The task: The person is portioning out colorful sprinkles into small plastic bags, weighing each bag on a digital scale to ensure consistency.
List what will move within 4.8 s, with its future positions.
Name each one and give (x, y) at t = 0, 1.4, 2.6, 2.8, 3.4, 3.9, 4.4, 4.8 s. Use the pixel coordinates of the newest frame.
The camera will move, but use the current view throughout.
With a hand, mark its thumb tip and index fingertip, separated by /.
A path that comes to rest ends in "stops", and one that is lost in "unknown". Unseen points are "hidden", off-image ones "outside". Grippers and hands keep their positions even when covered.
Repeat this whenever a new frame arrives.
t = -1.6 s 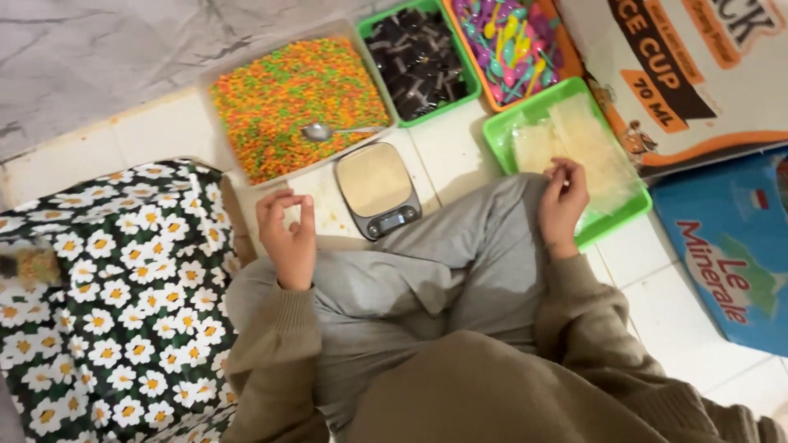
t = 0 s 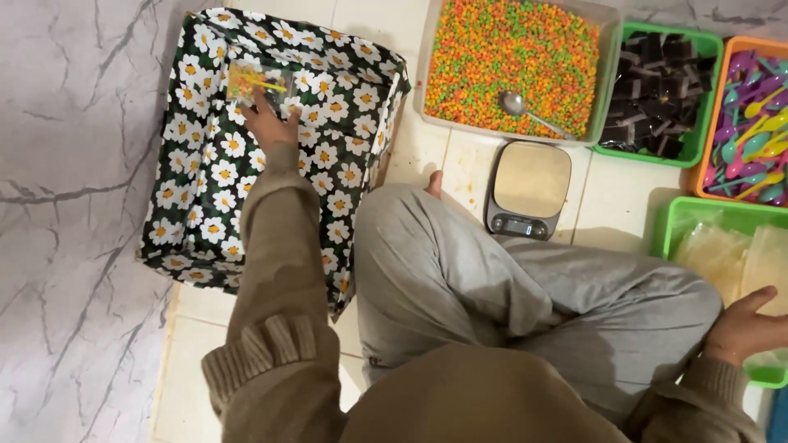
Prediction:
filled sprinkle bag with yellow spoon: (260, 82) (238, 69) (256, 62) stops
small clear zip bag: hidden hidden hidden hidden (762, 300) (760, 276) (668, 262) (678, 241)
left hand: (295, 111)/(257, 86) (236, 86)/(242, 80) (374, 131)/(369, 119) (464, 200)/(464, 187) (508, 218)/(507, 206) (643, 300)/(661, 272) (663, 275)/(679, 261) (667, 257)/(665, 249)

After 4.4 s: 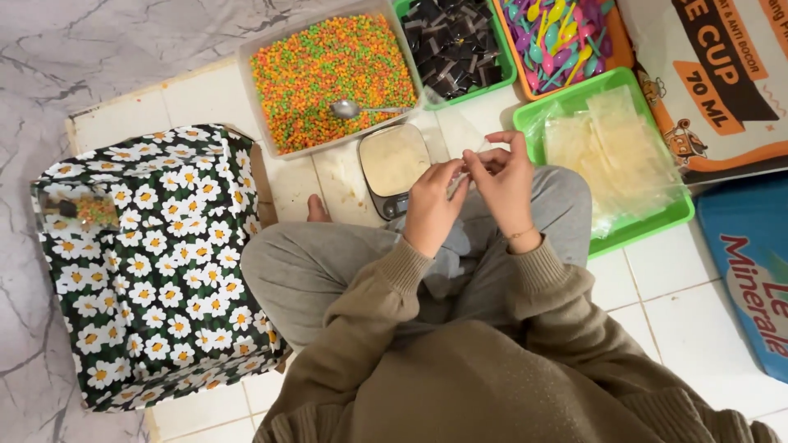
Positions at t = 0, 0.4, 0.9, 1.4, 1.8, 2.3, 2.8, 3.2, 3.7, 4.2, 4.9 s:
small clear zip bag: (468, 166) (476, 144) (488, 140) (495, 140) (492, 137) (485, 135) (484, 152) (489, 144) (485, 128) (491, 124) (493, 130)
small pink plastic spoon: hidden hidden hidden hidden hidden hidden hidden hidden hidden (560, 66) (501, 126)
left hand: (467, 179)/(464, 162) (481, 161)/(478, 155) (512, 167)/(509, 160) (509, 165)/(509, 157) (506, 162)/(505, 158) (494, 155)/(490, 157) (501, 195)/(516, 131) (502, 169)/(502, 122) (507, 144)/(488, 108) (509, 139)/(487, 106) (513, 147)/(492, 103)
right hand: (467, 155)/(489, 141) (482, 160)/(490, 152) (514, 153)/(517, 152) (523, 154)/(522, 154) (514, 154)/(517, 144) (511, 156)/(511, 146) (514, 157)/(507, 150) (551, 101)/(548, 97) (532, 71)/(541, 64) (541, 85)/(559, 53) (503, 121)/(506, 109)

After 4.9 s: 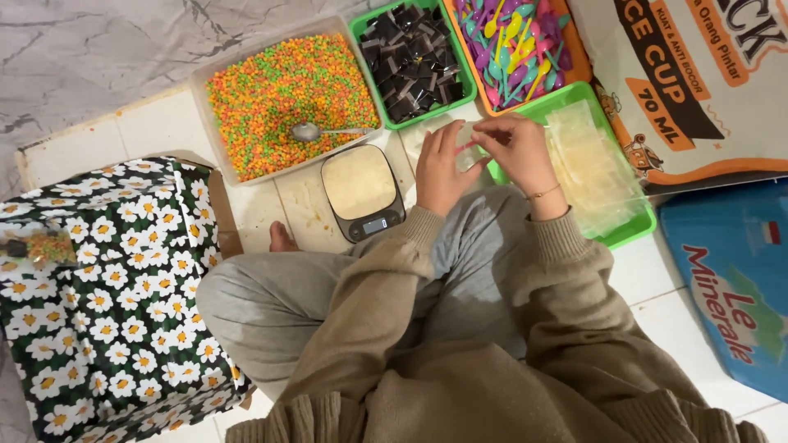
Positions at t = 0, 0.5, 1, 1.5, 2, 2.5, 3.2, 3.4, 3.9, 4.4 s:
small clear zip bag: (465, 148) (419, 147) (239, 113) (235, 111) (240, 109) (250, 111) (262, 108) (262, 110) (258, 105) (273, 97)
small pink plastic spoon: (473, 144) (356, 127) (238, 111) (232, 108) (234, 104) (245, 106) (265, 100) (260, 106) (255, 103) (268, 94)
metal spoon: (324, 132) (324, 132) (327, 137) (323, 133) (325, 139) (321, 107) (252, 68) (287, 66) (337, 119) (311, 60)
left hand: (486, 163)/(462, 121) (441, 162)/(415, 128) (264, 114)/(231, 104) (264, 111)/(219, 104) (265, 109)/(222, 98) (273, 114)/(235, 103) (287, 114)/(253, 109) (285, 114)/(253, 108) (281, 107)/(246, 103) (292, 102)/(261, 95)
right hand: (474, 139)/(476, 127) (453, 124)/(458, 112) (360, 138)/(359, 133) (354, 128)/(359, 131) (340, 116)/(339, 121) (358, 79)/(354, 86) (275, 44)/(280, 54) (313, 48)/(316, 53) (360, 103)/(357, 111) (355, 33)/(354, 47)

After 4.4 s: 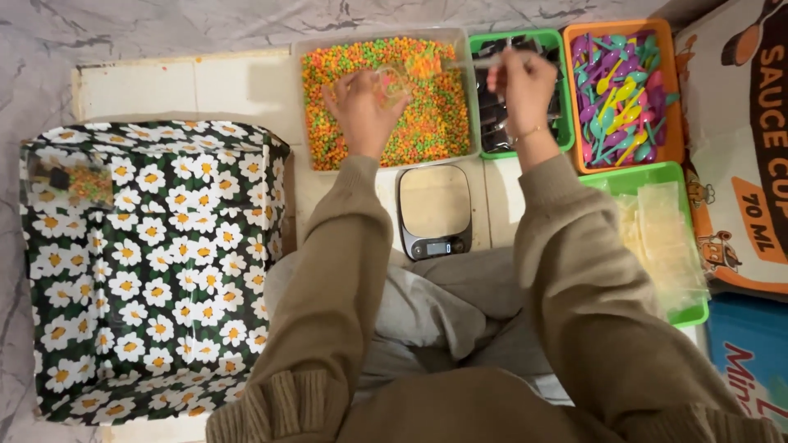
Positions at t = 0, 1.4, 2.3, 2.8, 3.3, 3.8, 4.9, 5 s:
small clear zip bag: (390, 86) (393, 88) (382, 93) (383, 87) (417, 103) (428, 113) (445, 162) (444, 171)
metal spoon: (453, 64) (458, 87) (467, 82) (464, 126) (441, 128) stops
left hand: (407, 97)/(380, 80) (414, 98)/(383, 80) (403, 91)/(376, 91) (400, 87)/(372, 89) (433, 109)/(402, 95) (428, 147)/(372, 121) (407, 164)/(401, 157) (410, 174)/(403, 166)
right hand: (507, 52)/(501, 65) (508, 84)/(501, 91) (506, 85)/(498, 89) (496, 123)/(489, 129) (443, 122)/(452, 91) (450, 112)/(453, 101) (482, 165)/(490, 154) (485, 173)/(488, 166)

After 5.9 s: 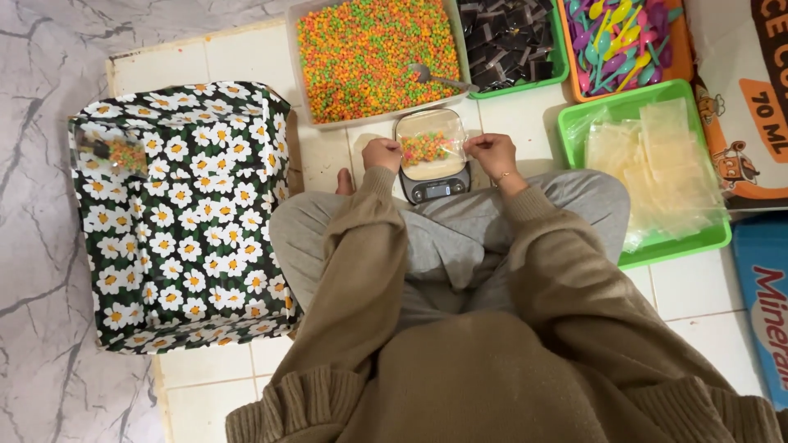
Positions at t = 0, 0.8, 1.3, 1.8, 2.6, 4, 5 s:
small clear zip bag: (430, 148) (431, 143) (431, 143) (431, 143) (433, 141) (506, 107) (498, 59)
left hand: (397, 149)/(397, 144) (375, 131)/(375, 128) (376, 143)/(374, 139) (378, 143)/(376, 139) (380, 142)/(379, 138) (507, 143)/(497, 80) (512, 94)/(485, 48)
right hand: (466, 148)/(469, 144) (478, 137)/(484, 133) (494, 127)/(495, 125) (491, 130)/(491, 126) (472, 138)/(474, 135) (513, 118)/(515, 113) (532, 68)/(530, 69)

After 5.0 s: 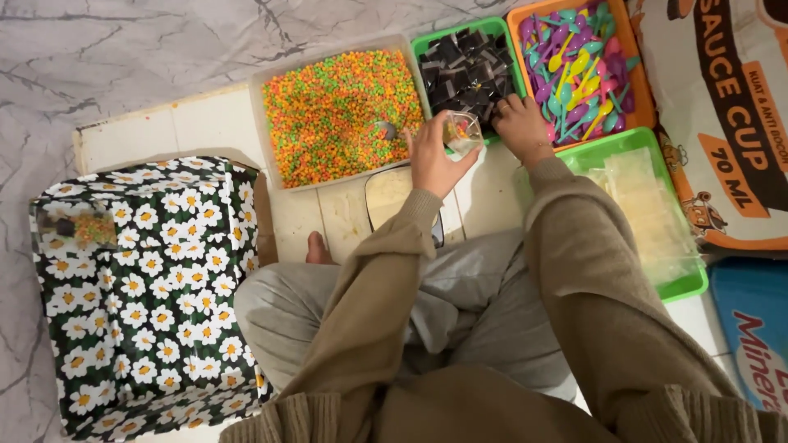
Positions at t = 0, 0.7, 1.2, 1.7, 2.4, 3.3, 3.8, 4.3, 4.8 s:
small clear zip bag: (461, 132) (469, 139) (477, 152) (443, 175) (457, 244) (443, 243) (441, 246) (443, 251) (442, 253)
small pink plastic spoon: hidden hidden hidden (467, 165) (463, 210) hidden hidden hidden hidden
small dark chocolate packet: hidden (482, 113) (469, 147) (459, 175) (467, 220) (447, 222) (445, 225) stops
left hand: (480, 153)/(450, 112) (486, 153)/(453, 116) (491, 168)/(471, 128) (439, 175)/(422, 168) (458, 215)/(414, 177) (442, 211)/(443, 203) (440, 214)/(439, 205) (442, 212)/(440, 208) (433, 213)/(434, 210)
right hand: (499, 119)/(498, 120) (498, 118)/(497, 108) (486, 149)/(482, 145) (468, 174)/(478, 166) (468, 211)/(472, 215) (453, 213)/(454, 206) stops

